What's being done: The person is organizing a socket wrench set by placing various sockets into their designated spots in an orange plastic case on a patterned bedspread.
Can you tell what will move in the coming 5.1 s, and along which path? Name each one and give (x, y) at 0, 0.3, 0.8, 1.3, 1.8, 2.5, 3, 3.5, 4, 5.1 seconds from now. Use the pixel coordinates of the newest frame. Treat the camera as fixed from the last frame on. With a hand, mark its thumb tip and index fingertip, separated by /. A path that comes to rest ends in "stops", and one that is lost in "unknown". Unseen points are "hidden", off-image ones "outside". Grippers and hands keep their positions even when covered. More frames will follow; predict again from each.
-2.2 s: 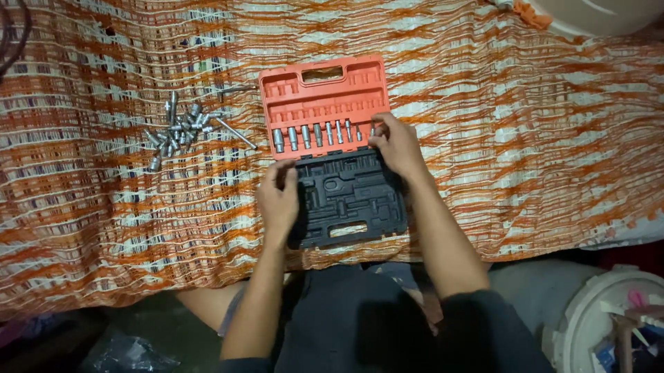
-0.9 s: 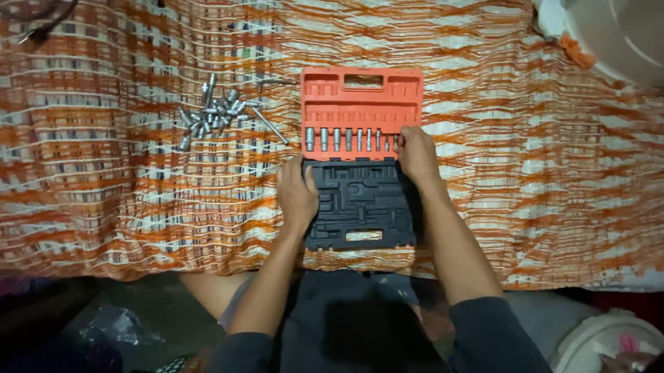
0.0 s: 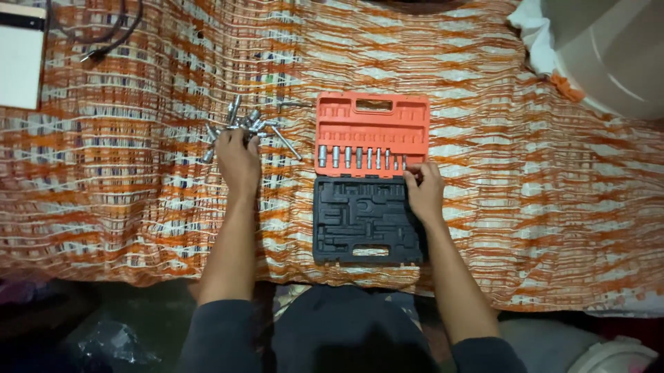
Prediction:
small chrome socket: hidden (253, 148) (368, 184) (378, 186) (422, 160) (411, 159) stops
left hand: (256, 139)/(246, 133) (257, 148)/(253, 145) (355, 186)/(359, 178) (368, 191)/(368, 182) (347, 182)/(342, 168) (313, 175)/(304, 162) (312, 173)/(309, 162) (289, 158)/(288, 154) (252, 130)/(253, 124) (367, 195)/(370, 187)
right hand: (407, 172)/(411, 169) (401, 173)/(407, 167) (368, 197)/(373, 169) (375, 200)/(382, 169) (419, 168)/(422, 148) (409, 167)/(411, 155) (406, 168)/(411, 159) (409, 170)/(413, 166) (415, 173)/(414, 164) (379, 208)/(382, 179)

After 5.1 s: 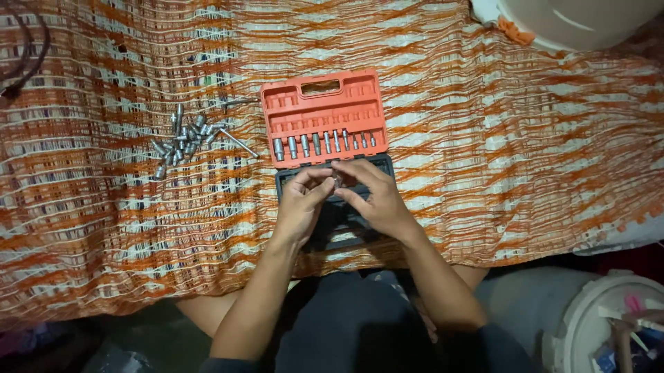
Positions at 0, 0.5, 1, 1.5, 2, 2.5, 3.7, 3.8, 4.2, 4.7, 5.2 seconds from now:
small chrome socket: (337, 179) (370, 169) (384, 130) (381, 135) stops
small chrome socket: hidden hidden hidden hidden hidden hidden hidden (202, 164) (303, 176) (322, 174) (374, 128)
left hand: (329, 182)/(330, 173) (343, 189)/(343, 175) (302, 179)/(298, 168) (287, 171)/(276, 158) (287, 171)/(276, 158) (287, 173)/(276, 160) (199, 155)/(196, 152) (208, 158)/(209, 155) (293, 168)/(281, 146) (316, 172)/(308, 152) (290, 163)/(284, 154)
right hand: (337, 193)/(334, 163) (368, 177)/(363, 156) (384, 139)/(381, 118) (382, 144)/(382, 131) (384, 141)/(389, 134) (390, 143)/(387, 132) (385, 151)/(390, 136) (385, 152)/(389, 135) (323, 179)/(321, 156) (323, 186)/(323, 158) (373, 129)/(379, 116)

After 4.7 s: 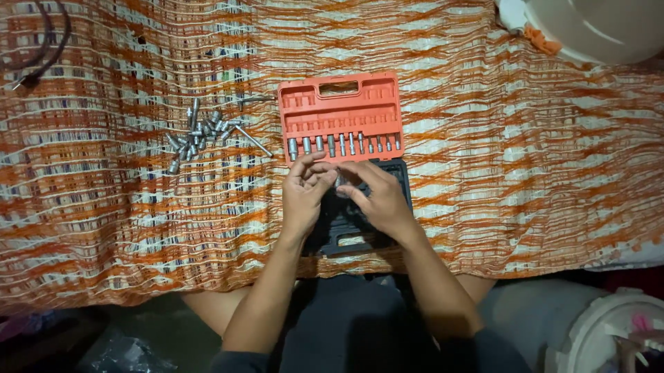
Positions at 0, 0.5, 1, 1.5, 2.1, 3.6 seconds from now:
small chrome socket: (338, 178) (391, 132) (391, 112) (391, 113) (395, 116) (387, 117)
left hand: (331, 175)/(324, 154) (304, 163)/(299, 154) (293, 163)/(282, 148) (293, 162)/(281, 147) (295, 166)/(283, 150) (327, 172)/(337, 169)
right hand: (339, 191)/(341, 163) (391, 133)/(397, 119) (393, 120)/(392, 100) (393, 115)/(397, 93) (398, 119)/(412, 83) (334, 182)/(332, 146)

